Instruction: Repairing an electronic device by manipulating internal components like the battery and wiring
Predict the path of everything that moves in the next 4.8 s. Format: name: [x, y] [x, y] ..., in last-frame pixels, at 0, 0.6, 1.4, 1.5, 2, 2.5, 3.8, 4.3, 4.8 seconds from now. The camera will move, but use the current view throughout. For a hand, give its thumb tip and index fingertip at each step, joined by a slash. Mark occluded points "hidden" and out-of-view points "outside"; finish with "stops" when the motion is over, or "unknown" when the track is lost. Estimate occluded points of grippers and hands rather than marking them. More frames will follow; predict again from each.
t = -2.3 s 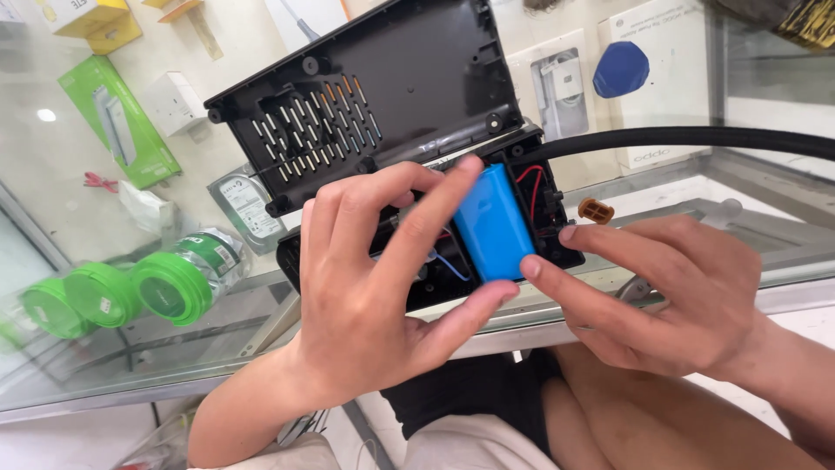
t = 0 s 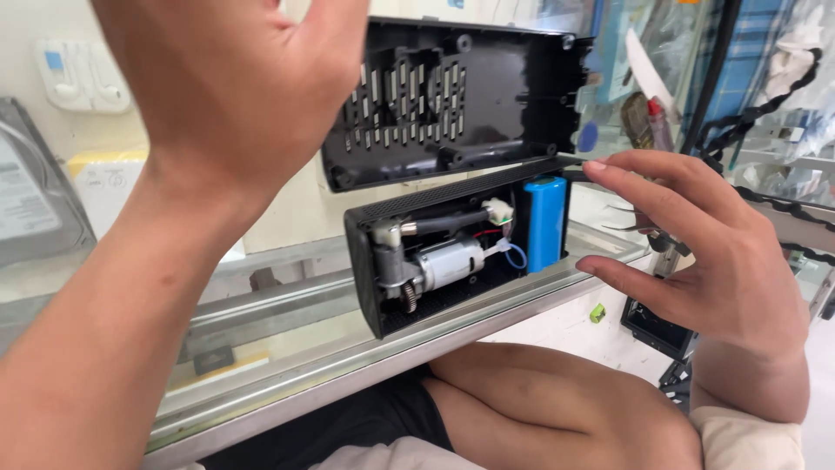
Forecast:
blue battery pack with black foam padding: [545, 223] [554, 226] [561, 226] [558, 226] [562, 228] [598, 231] [687, 200] [686, 205] [668, 222]
right hand: [584, 259]/[591, 175] [568, 256]/[573, 186] [563, 266]/[571, 181] [560, 259]/[568, 182] [564, 257]/[571, 182] [594, 263]/[623, 182] [768, 144]/[621, 182] [817, 160]/[611, 208] [700, 210]/[660, 204]

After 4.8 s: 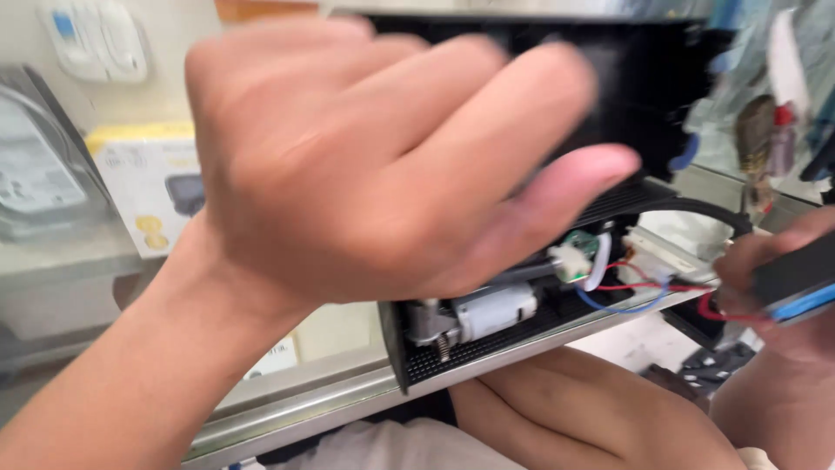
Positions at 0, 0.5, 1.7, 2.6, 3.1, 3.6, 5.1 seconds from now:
blue battery pack with black foam padding: [799, 281] [828, 250] [794, 220] [711, 229] [680, 174] [705, 183] [629, 122]
left hand: [517, 180]/[426, 166] [327, 162]/[304, 173] [516, 90]/[451, 105] [555, 87]/[464, 125] [559, 83]/[478, 119] [595, 10]/[503, 60] outside
right hand: outside/[789, 252] outside [747, 276]/[729, 186] [705, 284]/[712, 216] [683, 220]/[678, 174] [709, 227]/[754, 158] [757, 198]/[821, 145]

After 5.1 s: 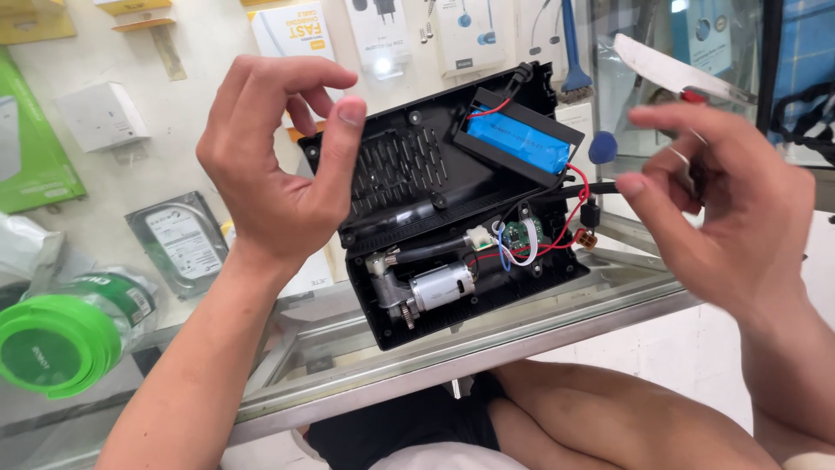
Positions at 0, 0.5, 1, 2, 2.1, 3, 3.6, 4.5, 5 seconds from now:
curved metal tweezers: hidden hidden [595, 311] [575, 259] [577, 278] [547, 257] [528, 245] [528, 248] [538, 278]
short black hose with white sensor: [446, 249] [446, 249] [456, 241] [456, 251] [457, 253] [452, 255] [453, 253] [453, 253] [459, 261]
left hand: [345, 94]/[346, 87] [489, 262]/[465, 224] [467, 237]/[465, 235] [425, 236]/[441, 230] [426, 240]/[439, 230] [408, 234]/[434, 237] [415, 238]/[431, 240] [413, 238]/[429, 239] [405, 240]/[429, 243]
right hand: [624, 167]/[644, 119] [605, 290]/[590, 292] [598, 285]/[577, 281] [579, 264]/[553, 223] [552, 253]/[521, 225] [563, 262]/[550, 249] [545, 256]/[519, 233] [547, 249]/[534, 237] [501, 267]/[492, 246]

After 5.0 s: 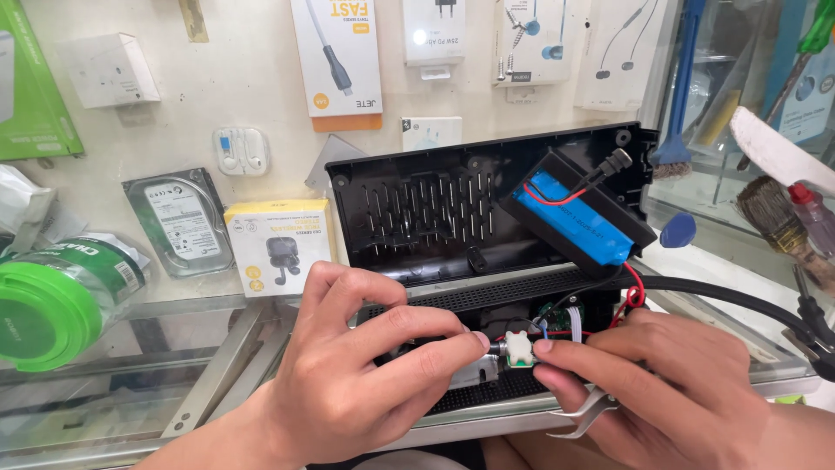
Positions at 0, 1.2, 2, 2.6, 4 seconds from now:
curved metal tweezers: [595, 405] [581, 397] [658, 114] [690, 309] [677, 316]
short black hose with white sensor: [497, 349] [489, 347] [491, 357] [481, 351] [519, 345]
left hand: [448, 343]/[474, 344] [444, 344]/[470, 340] [442, 343]/[471, 352] [445, 343]/[461, 341] [402, 323]/[430, 355]
right hand: [548, 373]/[543, 347] [558, 358]/[560, 343] [626, 127]/[629, 139] [639, 242]/[606, 217] [590, 328]/[561, 323]

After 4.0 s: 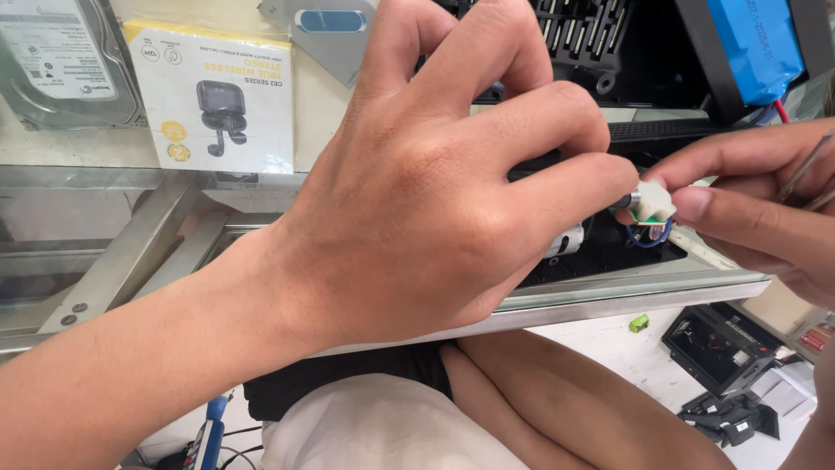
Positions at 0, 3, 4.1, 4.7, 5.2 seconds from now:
curved metal tweezers: [812, 176] [790, 137] hidden hidden [794, 230]
short black hose with white sensor: [631, 200] [671, 196] [658, 203] [650, 183] [653, 184]
left hand: [546, 116]/[567, 180] [543, 143]/[569, 193] [542, 136]/[571, 191] [609, 147]/[632, 160] [619, 147]/[669, 154]
right hand: [675, 199]/[625, 200] [702, 170]/[710, 148] unknown

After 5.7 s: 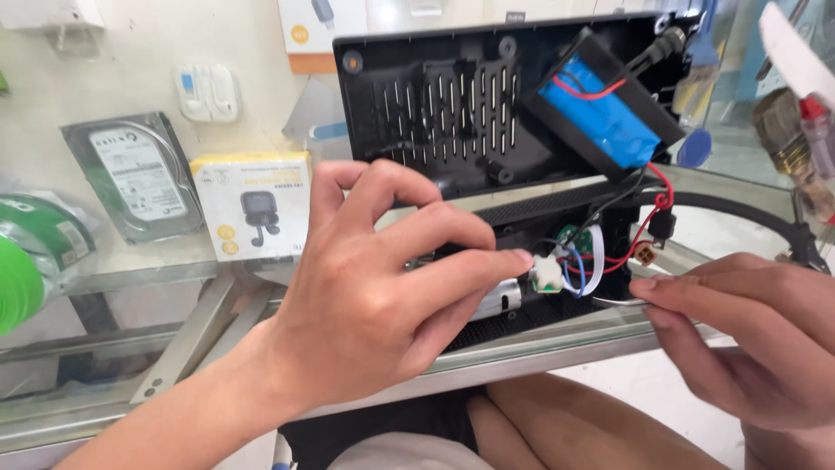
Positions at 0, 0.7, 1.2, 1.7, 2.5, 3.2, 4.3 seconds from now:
curved metal tweezers: [642, 302] [623, 312] [615, 321] [618, 324] [624, 342] [553, 350] [580, 332]
short black hose with white sensor: [532, 270] [487, 254] stops
left hand: [495, 261]/[523, 261] [415, 170]/[455, 185] [408, 208]/[432, 216] [364, 285]/[358, 266] [353, 300]/[359, 275] [379, 283]/[373, 243] [418, 309]/[390, 277]
right hand: [659, 299]/[658, 274] [635, 310]/[630, 283] [623, 314]/[616, 289] [642, 322]/[625, 300] [624, 341]/[620, 315] [572, 349]/[562, 330] [558, 309]/[561, 289]

